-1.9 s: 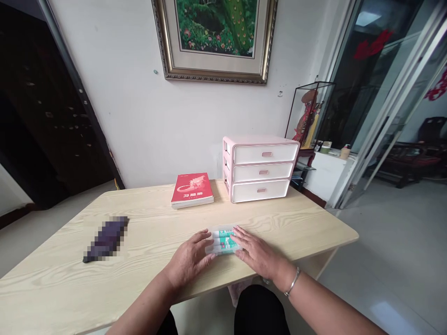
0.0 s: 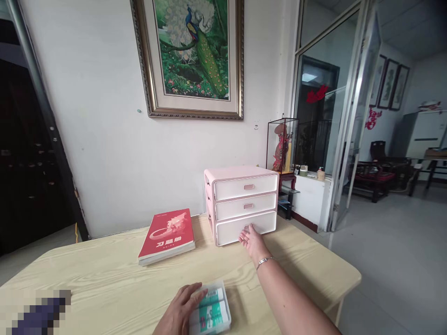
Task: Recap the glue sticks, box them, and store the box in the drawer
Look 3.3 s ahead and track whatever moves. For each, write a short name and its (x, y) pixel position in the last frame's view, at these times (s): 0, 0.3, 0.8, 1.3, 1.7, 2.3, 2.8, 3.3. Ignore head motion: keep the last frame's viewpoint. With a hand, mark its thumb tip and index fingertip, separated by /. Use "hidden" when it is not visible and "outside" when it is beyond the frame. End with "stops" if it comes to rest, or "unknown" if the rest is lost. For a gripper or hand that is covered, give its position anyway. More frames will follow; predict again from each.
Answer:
clear plastic box: (209, 310) (209, 310) (203, 304) (241, 227) (246, 235) (249, 239) (249, 239) hidden
white drawer with pink handle: (247, 227) (247, 228) (264, 254) (266, 254) (267, 255) (267, 254) (264, 250) (248, 230)
green and white glue stick: (210, 324) (210, 324) (207, 313) hidden hidden hidden hidden hidden
green and white glue stick: (210, 312) (210, 312) (205, 303) hidden hidden hidden hidden hidden
left hand: outside/(211, 291) outside/(210, 291) (199, 321)/(200, 286) (242, 234)/(235, 218) (250, 240)/(245, 227) (241, 231)/(240, 227) (168, 288)/(171, 288) (172, 290)/(178, 289)
right hand: (248, 221)/(246, 230) (246, 222)/(247, 229) (263, 248)/(263, 253) (265, 249)/(263, 254) (266, 249)/(262, 255) (266, 249)/(263, 255) (261, 245)/(261, 251) (246, 223)/(247, 231)

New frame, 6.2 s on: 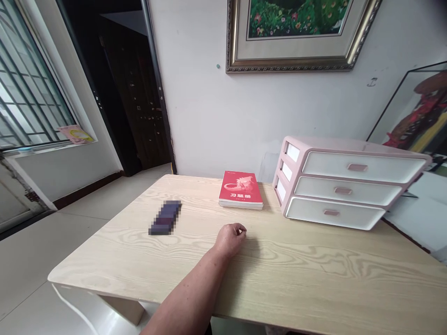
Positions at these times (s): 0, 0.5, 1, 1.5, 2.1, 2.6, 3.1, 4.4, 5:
clear plastic box: (337, 225) (337, 225) (337, 225) (337, 225) (337, 225) (337, 225) (337, 225) (291, 219) (240, 238)
white drawer with pink handle: (332, 213) (332, 213) (332, 213) (332, 213) (329, 213) (352, 243) (356, 245) (356, 241) (333, 213)
left hand: (242, 233)/(246, 233) (242, 233)/(246, 233) (242, 232)/(245, 234) (244, 231)/(243, 233) (243, 228)/(242, 230) (249, 228)/(246, 228) (323, 212)/(319, 206) (286, 229)/(285, 207) (230, 249)/(238, 224)

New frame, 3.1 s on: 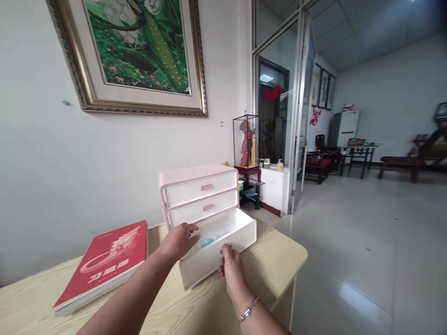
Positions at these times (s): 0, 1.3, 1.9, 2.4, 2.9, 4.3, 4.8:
clear plastic box: (208, 241) (147, 277) outside (105, 333) (106, 329) (114, 325) (111, 331)
white drawer with pink handle: (223, 252) (222, 248) (208, 229) stops
left hand: (196, 237)/(196, 230) (139, 299)/(146, 261) outside outside/(96, 322) outside/(105, 317) outside/(104, 320) outside/(105, 320)
right hand: (225, 245)/(223, 252) (221, 240)/(221, 247) (198, 231)/(198, 229) (125, 319)/(133, 325) (119, 317)/(122, 324) unknown

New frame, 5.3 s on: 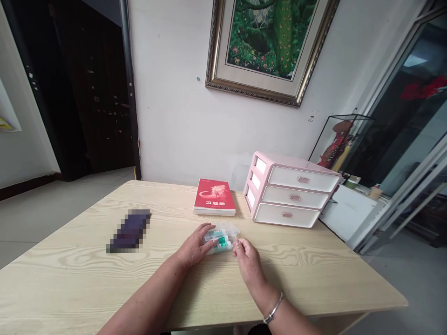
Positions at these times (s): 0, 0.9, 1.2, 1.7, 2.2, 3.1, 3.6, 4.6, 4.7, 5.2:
clear plastic box: (221, 240) (219, 242) (218, 243) (220, 249) (221, 252) (211, 250) (213, 249) (210, 251) (210, 251) (212, 246)
green and white glue stick: (221, 246) (220, 249) (220, 249) (220, 249) (220, 249) (220, 249) (220, 249) (247, 225) (241, 229) (221, 228)
green and white glue stick: hidden (217, 244) (216, 245) (219, 249) (217, 251) (223, 224) (220, 220) stops
green and white glue stick: hidden (217, 237) (217, 237) (219, 243) (217, 245) (223, 220) (220, 217) stops
white glue stick cap: hidden hidden hidden hidden hidden (197, 260) (197, 260) (244, 219) (237, 223) hidden
left hand: (215, 239)/(216, 227) (211, 220)/(212, 226) (210, 221)/(211, 225) (212, 222)/(212, 227) (213, 223)/(214, 228) (206, 222)/(206, 232) (207, 222)/(207, 230) (207, 221)/(206, 233) (206, 222)/(206, 234) (204, 221)/(204, 229)
right hand: (235, 239)/(233, 249) (223, 245)/(220, 236) (221, 247)/(218, 233) (219, 257)/(224, 253) (218, 262)/(223, 259) (221, 232)/(224, 223) (245, 221)/(241, 221) (247, 229)/(246, 222) (242, 232)/(239, 223) (230, 227)/(226, 222)

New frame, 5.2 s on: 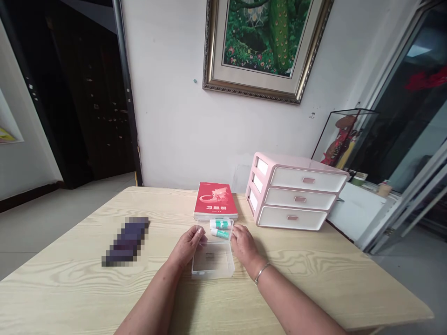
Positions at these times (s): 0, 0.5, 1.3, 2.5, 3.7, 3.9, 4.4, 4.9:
clear plastic box: (213, 256) (239, 267) (294, 255) stops
green and white glue stick: (221, 234) (221, 234) (221, 234) (224, 240) (226, 250) (219, 246) stops
white glue stick cap: hidden hidden hidden hidden (230, 249) (253, 230) (234, 235) hidden
left hand: (204, 229)/(204, 237) (221, 253)/(222, 237) (210, 242)/(212, 242) (223, 245)/(222, 245) (230, 258)/(225, 267) (223, 249)/(219, 259) (215, 248)/(217, 245) (217, 240)/(217, 237)
right hand: (232, 234)/(228, 228) (254, 244)/(252, 248) (288, 244)/(284, 237) (226, 228)/(225, 238) (233, 240)/(228, 247) (253, 224)/(247, 227) (235, 237)/(233, 236) (226, 232)/(223, 224)

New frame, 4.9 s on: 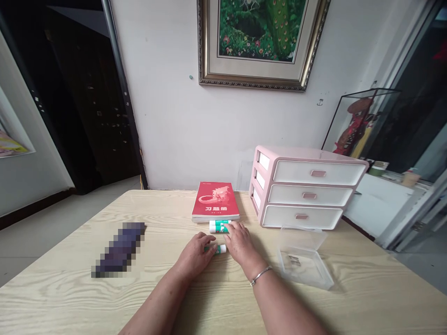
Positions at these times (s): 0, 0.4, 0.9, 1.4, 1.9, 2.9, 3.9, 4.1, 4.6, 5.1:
green and white glue stick: (221, 228) (221, 233) (212, 232) (222, 251) (222, 254) (214, 243) stops
green and white glue stick: (221, 223) (221, 223) (221, 223) (221, 223) (221, 223) (221, 223) (218, 223) (207, 226) (214, 243) (193, 230)
white glue stick cap: hidden (213, 232) (213, 228) (220, 238) (228, 249) hidden hidden (246, 234) stops
white glue stick cap: hidden (212, 224) (212, 224) (212, 224) (212, 224) (212, 224) (210, 218) (200, 220) (224, 222) (249, 225)
left hand: (215, 245)/(216, 241) (214, 240)/(216, 240) (217, 234)/(220, 226) (223, 255)/(220, 257) (229, 257)/(220, 262) (216, 242)/(219, 240) (210, 231)/(213, 235) (210, 227)/(213, 223) (214, 247)/(217, 242) (199, 229)/(203, 235)
right hand: (227, 235)/(223, 226) (227, 237)/(226, 233) (219, 234)/(214, 232) (227, 234)/(222, 236) (233, 237)/(228, 242) (229, 231)/(225, 225) (225, 228)/(224, 225) (213, 232)/(208, 232) (217, 227)/(216, 236) (252, 215)/(245, 214)

